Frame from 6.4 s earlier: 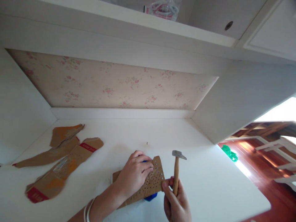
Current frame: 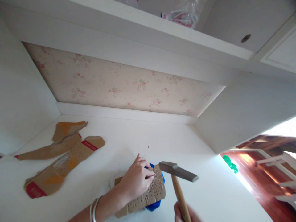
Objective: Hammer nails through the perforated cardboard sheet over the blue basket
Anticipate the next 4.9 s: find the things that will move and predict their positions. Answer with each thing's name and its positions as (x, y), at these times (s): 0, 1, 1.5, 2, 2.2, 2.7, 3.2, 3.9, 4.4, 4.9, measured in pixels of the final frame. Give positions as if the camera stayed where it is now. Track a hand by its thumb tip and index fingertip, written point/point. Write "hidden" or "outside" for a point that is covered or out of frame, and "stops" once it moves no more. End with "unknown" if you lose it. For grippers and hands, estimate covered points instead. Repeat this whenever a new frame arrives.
wooden-handled hammer: hidden hidden (175, 180) (191, 176) (186, 177) (187, 177) (180, 172) (180, 175) (177, 172) (173, 170)
perforated cardboard sheet: (143, 196) (144, 196) (145, 196) (155, 191) (157, 193) (155, 193) (155, 195) stops
left hand: (154, 176)/(157, 180) (153, 176)/(157, 179) (155, 177)/(160, 179) (166, 172)/(170, 175) (166, 177)/(168, 181) (164, 176)/(168, 178) (161, 176)/(167, 178) (166, 184)/(165, 177) (166, 184)/(165, 178) (164, 179)/(166, 177)

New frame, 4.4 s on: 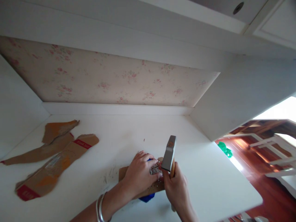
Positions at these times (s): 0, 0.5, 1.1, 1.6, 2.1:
wooden-handled hammer: (171, 162) (166, 161) (164, 161) (171, 160) (175, 162)
left hand: (159, 175)/(159, 169) (158, 170)/(159, 168) (155, 171)/(160, 170) (162, 168)/(164, 167) (163, 170)/(166, 170)
right hand: (164, 166)/(166, 172) (166, 169)/(163, 171) (162, 167)/(163, 171) (162, 168)/(160, 167) (161, 169)/(166, 173)

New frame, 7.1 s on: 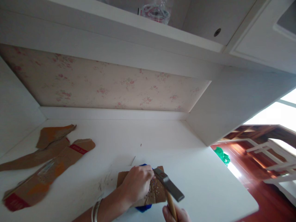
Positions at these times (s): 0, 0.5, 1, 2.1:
wooden-handled hammer: hidden hidden (179, 183) (176, 173)
left hand: (150, 176)/(155, 183) (151, 176)/(154, 183) (151, 175)/(154, 182) (157, 178)/(158, 177)

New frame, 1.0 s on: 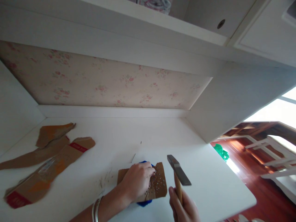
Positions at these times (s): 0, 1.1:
wooden-handled hammer: (178, 180) (176, 170)
left hand: (151, 172)/(154, 179) (157, 175)/(158, 174)
right hand: (170, 188)/(172, 205) (166, 177)/(172, 187)

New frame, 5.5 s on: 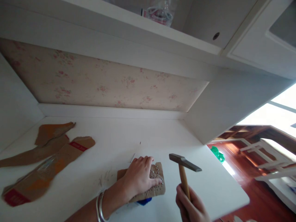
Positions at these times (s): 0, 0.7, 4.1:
wooden-handled hammer: (183, 174) (168, 167) (165, 173)
perforated cardboard sheet: (147, 190) (141, 181) (103, 193)
left hand: (161, 182)/(155, 163) (123, 187)/(111, 203) unknown
right hand: (179, 188)/(178, 192) (169, 177)/(171, 186) (136, 162)/(133, 164)

